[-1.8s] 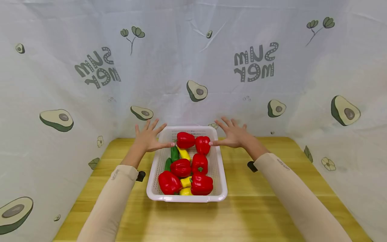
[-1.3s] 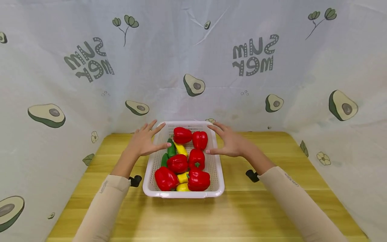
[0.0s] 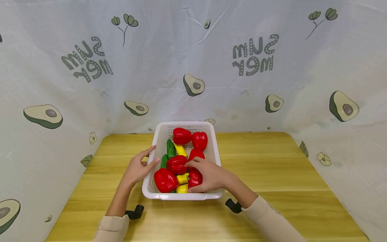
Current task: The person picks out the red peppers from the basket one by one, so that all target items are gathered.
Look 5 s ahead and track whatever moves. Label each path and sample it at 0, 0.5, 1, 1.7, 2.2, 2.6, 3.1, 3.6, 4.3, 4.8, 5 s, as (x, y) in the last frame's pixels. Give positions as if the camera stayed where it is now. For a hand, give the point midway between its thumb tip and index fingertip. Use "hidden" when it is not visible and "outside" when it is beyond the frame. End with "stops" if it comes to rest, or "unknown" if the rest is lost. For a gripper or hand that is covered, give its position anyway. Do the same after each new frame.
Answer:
red bell pepper: (196, 180) (196, 179) (194, 176) (204, 154) (225, 137) (226, 139) stops
right hand: (192, 180) (194, 183) (193, 180) (209, 153) (231, 136) (235, 136) (234, 136) (234, 138) (236, 133) (214, 146) (209, 147)

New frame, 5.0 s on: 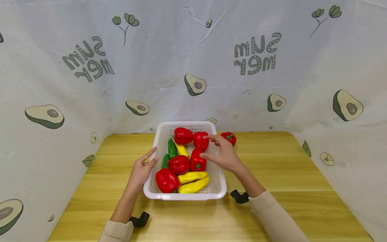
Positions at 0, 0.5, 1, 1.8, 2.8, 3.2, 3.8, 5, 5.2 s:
red bell pepper: (167, 181) (167, 181) (167, 181) (171, 180) (176, 178) (180, 177) (183, 168) (224, 138) (231, 136)
right hand: (210, 147) (191, 160) (177, 173) (178, 186) (182, 181) (183, 182) (188, 170) (234, 137) (242, 134)

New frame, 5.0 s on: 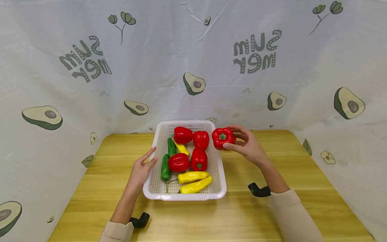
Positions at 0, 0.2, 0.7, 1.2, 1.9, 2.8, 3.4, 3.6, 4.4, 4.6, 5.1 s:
red bell pepper: (224, 138) (230, 136) (244, 133) (246, 136) stops
right hand: (234, 137) (242, 133) (257, 131) (259, 133) (258, 134) (261, 130) (238, 130) (228, 131) (195, 147) (190, 152) (186, 160)

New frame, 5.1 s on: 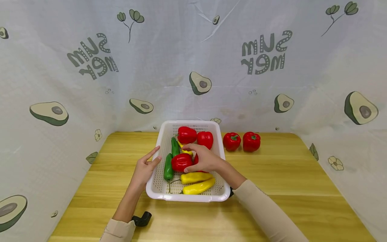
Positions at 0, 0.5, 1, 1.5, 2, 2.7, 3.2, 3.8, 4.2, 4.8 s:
red bell pepper: (182, 163) (182, 163) (185, 163) (188, 161) (191, 156) (203, 150) (217, 150) (236, 146) (238, 150) (236, 155)
right hand: (190, 160) (190, 164) (190, 165) (190, 163) (192, 158) (207, 151) (221, 149) (241, 145) (244, 149) (242, 153)

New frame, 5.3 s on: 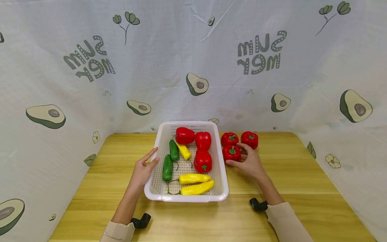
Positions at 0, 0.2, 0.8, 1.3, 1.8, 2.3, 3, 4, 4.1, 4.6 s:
red bell pepper: (203, 161) (203, 161) (203, 161) (203, 161) (203, 161) (197, 165) (194, 167) (190, 162) (190, 161) (192, 155)
right hand: (241, 152) (242, 150) (229, 146) (208, 148) (200, 153) (200, 163) (197, 165) (194, 163) (193, 161) (199, 154)

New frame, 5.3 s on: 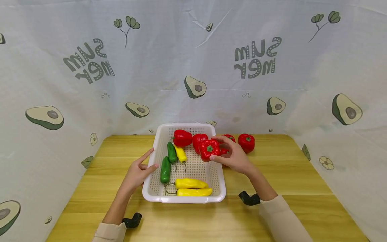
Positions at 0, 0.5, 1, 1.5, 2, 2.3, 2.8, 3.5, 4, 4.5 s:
red bell pepper: (210, 150) (236, 144) (248, 151) (248, 155) stops
right hand: (219, 149) (246, 142) (259, 148) (260, 152) (260, 153) (261, 153) (265, 149) (250, 136) (223, 129) (200, 128)

